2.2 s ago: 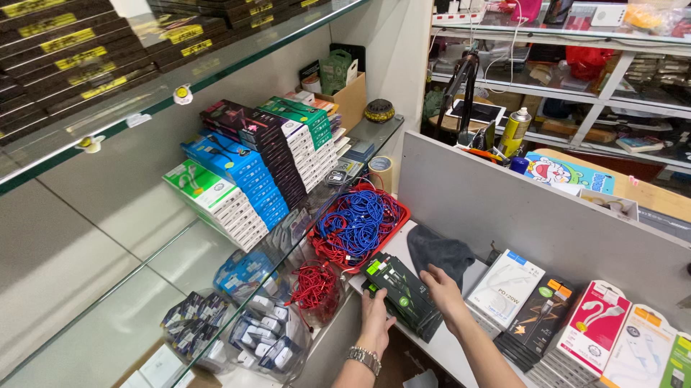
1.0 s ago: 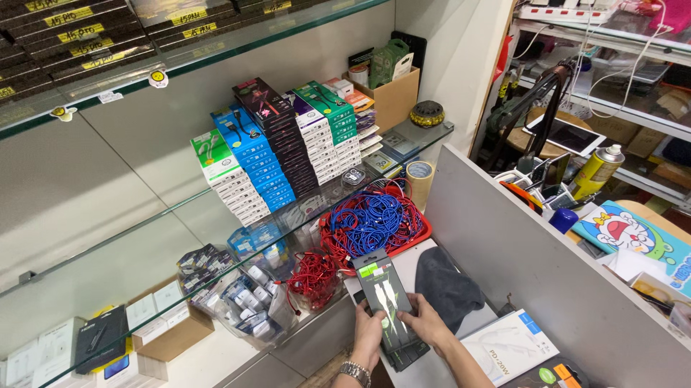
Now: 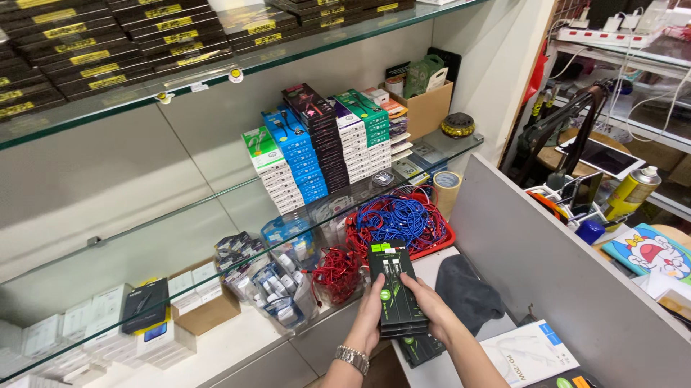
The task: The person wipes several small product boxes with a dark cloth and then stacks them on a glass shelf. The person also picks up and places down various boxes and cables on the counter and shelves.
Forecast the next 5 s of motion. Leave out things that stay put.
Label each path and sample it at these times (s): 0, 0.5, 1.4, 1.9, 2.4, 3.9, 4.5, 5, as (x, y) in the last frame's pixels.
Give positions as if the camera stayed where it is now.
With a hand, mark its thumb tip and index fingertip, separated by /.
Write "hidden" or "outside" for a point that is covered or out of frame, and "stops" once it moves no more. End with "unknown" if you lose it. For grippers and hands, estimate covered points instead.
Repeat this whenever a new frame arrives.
stack of black and green cable boxes: (396, 289) (327, 284) (83, 343) (5, 335) outside outside stops
left hand: (380, 275)/(384, 275) (300, 280)/(313, 274) outside/(16, 366) outside outside outside (168, 314)/(180, 316) (308, 320)/(316, 325)
right hand: (404, 274)/(397, 280) (329, 286)/(329, 269) (49, 360)/(72, 337) outside/(14, 323) outside outside (186, 300)/(194, 292) (337, 320)/(331, 309)

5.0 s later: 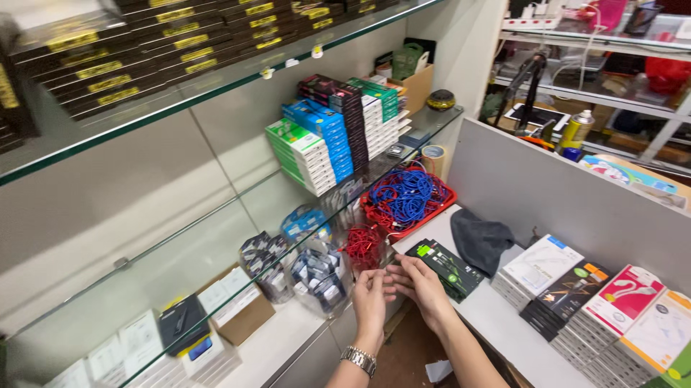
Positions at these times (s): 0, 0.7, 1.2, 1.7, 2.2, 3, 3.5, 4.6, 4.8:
stack of black and green cable boxes: (446, 269) (449, 259) (444, 269) (450, 250) (450, 244) (393, 244) (285, 312) (28, 381) outside
left hand: (379, 272)/(386, 275) (426, 257)/(412, 253) (430, 274)/(426, 279) (446, 261)/(426, 254) (452, 265)/(427, 243) (395, 250)/(366, 241) (273, 307)/(268, 305) outside outside
right hand: (408, 262)/(396, 258) (460, 250)/(458, 253) (452, 264)/(457, 263) (457, 260)/(453, 246) (461, 264)/(455, 240) (399, 247)/(395, 235) (302, 305)/(297, 286) (42, 386)/(79, 344) (2, 376)/(51, 333)

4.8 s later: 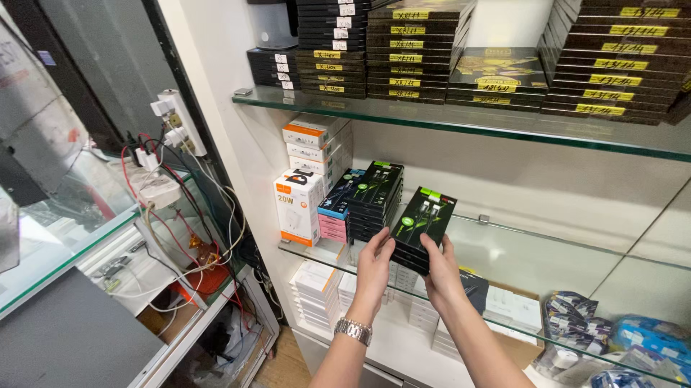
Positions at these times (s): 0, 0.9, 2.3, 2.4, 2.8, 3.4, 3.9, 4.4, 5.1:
stack of black and green cable boxes: (421, 227) (374, 171) (377, 172) (377, 172) (377, 172) (377, 172) hidden hidden hidden
left hand: (392, 240)/(389, 227) (339, 170)/(349, 174) (344, 198)/(347, 187) (362, 216)/(366, 208) (440, 271)/(450, 273) outside outside outside outside
right hand: (424, 237)/(438, 231) (370, 169)/(384, 167) (389, 193)/(403, 188) (403, 209)/(412, 203) (468, 271)/(464, 261) outside outside outside outside

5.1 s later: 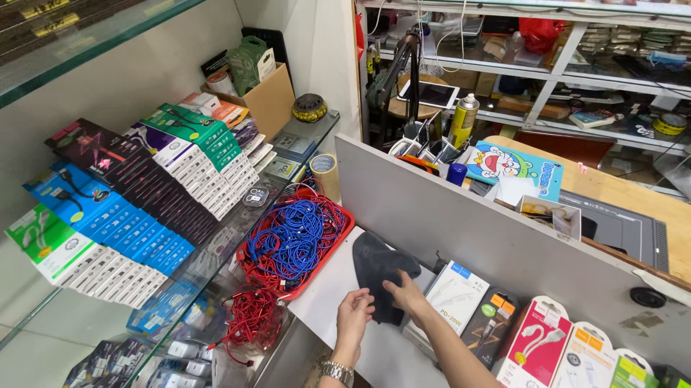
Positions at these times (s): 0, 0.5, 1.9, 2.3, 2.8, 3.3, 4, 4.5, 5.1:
dark grey cloth: (382, 272) (385, 272) (489, 305) (437, 301) (375, 299) (360, 285) (417, 249) (409, 297) (421, 275)
white and blue cable box: (451, 302) (451, 302) (453, 312) (425, 284) (359, 300) (358, 324) (400, 318) (353, 288) (376, 303)
left hand: (366, 296)/(369, 291) (364, 276)/(360, 268) (447, 284)/(445, 289) (404, 277)/(433, 282) (349, 293)/(366, 282) (348, 291)/(349, 277) (396, 311)/(380, 272) (340, 278)/(326, 260) (355, 281)/(350, 264)
right hand: (385, 281)/(399, 269) (391, 271)/(391, 273) (479, 314)/(486, 288) (437, 311)/(442, 284) (379, 310)/(381, 275) (353, 299)/(367, 265) (414, 243)/(429, 231) (401, 294)/(414, 272) (413, 261)/(418, 249)

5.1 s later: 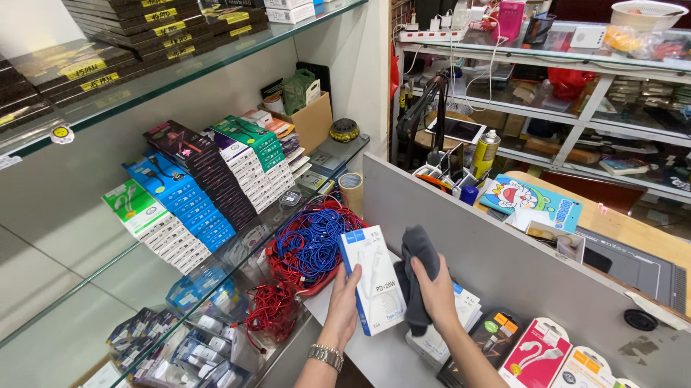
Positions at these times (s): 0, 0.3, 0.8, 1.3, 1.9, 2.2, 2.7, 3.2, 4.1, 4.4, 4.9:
dark grey cloth: (418, 272) (392, 280) (427, 284) (485, 296) (491, 302) (422, 280) (393, 272) (386, 267) (395, 281) (436, 284) (476, 280)
white and blue cable box: (373, 279) (354, 272) (352, 275) (363, 298) (370, 296) stops
white and blue cable box: (462, 307) (462, 307) (462, 307) (462, 307) (435, 304) (419, 266) (379, 292) (376, 291) (356, 282) (356, 301) (360, 296)
left hand: (359, 267)/(357, 255) (339, 263)/(340, 252) (339, 267)/(338, 260) (372, 295)/(358, 277) (434, 329)/(412, 310) (410, 281)/(419, 279) (378, 273)/(395, 275) (388, 301)/(387, 282) (351, 274)/(351, 268) (353, 290)/(344, 283) (378, 293)/(363, 267)
right hand: (412, 256)/(418, 249) (383, 282)/(395, 257) (424, 281)/(442, 264) (488, 285)/(507, 282) (499, 292)/(513, 290) (414, 295)/(436, 273) (390, 287)/(405, 265) (388, 263)/(402, 250) (392, 287)/(410, 271) (437, 277)/(453, 275) (480, 272)/(494, 274)

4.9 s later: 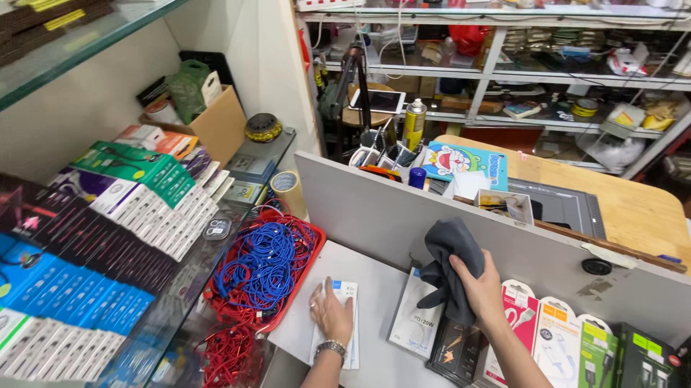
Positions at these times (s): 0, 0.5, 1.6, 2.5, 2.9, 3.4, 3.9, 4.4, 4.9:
dark grey cloth: (450, 267) (467, 286) (377, 271) (394, 254) (398, 272) (409, 261) (444, 277) (394, 280) (404, 269)
white and blue cable box: (418, 314) (423, 307) (366, 301) (377, 302) (324, 305) (329, 319) (323, 320) stops
white and blue cable box: hidden hidden (418, 332) (418, 332) (418, 332) (418, 332) (417, 313) (401, 269) (395, 305)
left hand: (351, 301)/(329, 278) (426, 308)/(403, 292) (373, 304)/(364, 279) (372, 289)/(365, 271) (311, 291)/(293, 282) (336, 298)/(313, 272) (416, 314)/(398, 305) (385, 277)/(398, 277) (386, 288)/(383, 280)
right hand: (453, 259)/(465, 255) (469, 278)/(480, 273) (373, 268)/(383, 251) (399, 247)/(405, 232) (393, 270)/(404, 264) (406, 257)/(418, 253) (441, 271)/(458, 270) (389, 296)/(411, 269) (405, 285)/(422, 261)

